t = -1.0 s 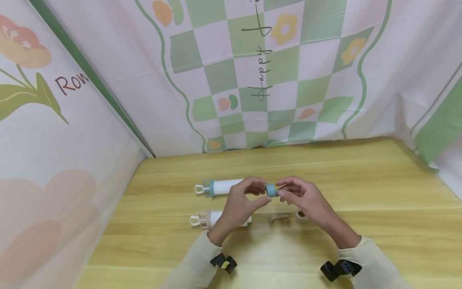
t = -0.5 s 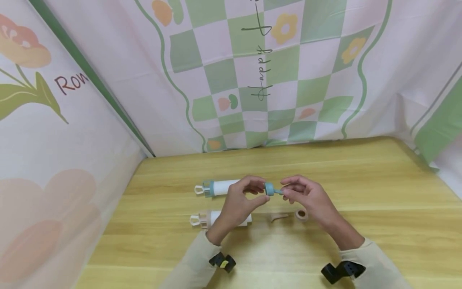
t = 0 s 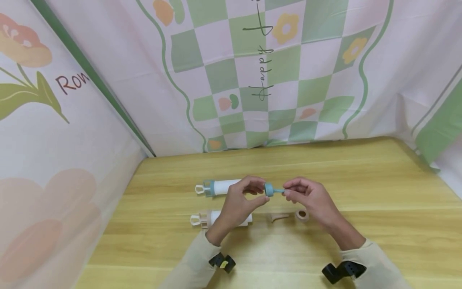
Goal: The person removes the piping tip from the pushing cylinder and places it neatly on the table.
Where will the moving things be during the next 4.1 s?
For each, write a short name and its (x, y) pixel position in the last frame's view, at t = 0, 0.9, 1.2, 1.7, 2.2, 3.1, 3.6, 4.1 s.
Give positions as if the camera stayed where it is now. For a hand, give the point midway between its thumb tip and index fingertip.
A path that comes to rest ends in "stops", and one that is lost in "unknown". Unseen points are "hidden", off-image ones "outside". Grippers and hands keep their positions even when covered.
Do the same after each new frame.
teal piping tip: (278, 191) (277, 191) (276, 191) (266, 192) stops
right hand: (294, 190) (291, 189) (289, 190) (287, 191) (288, 188) (283, 190) (284, 189) (288, 187)

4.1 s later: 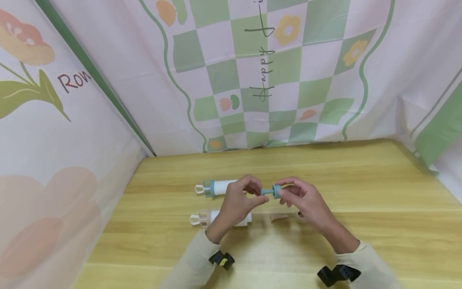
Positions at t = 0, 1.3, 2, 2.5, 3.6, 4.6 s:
teal coupler ring: (277, 192) (298, 178) (298, 176) (293, 182) (294, 185) (294, 185)
teal piping tip: (267, 192) (272, 178) (274, 171) (275, 178) (277, 187) (276, 188)
left hand: (274, 194) (277, 182) (279, 176) (279, 179) (277, 187) (280, 184)
right hand: (288, 187) (305, 176) (305, 175) (300, 181) (300, 186) (312, 184)

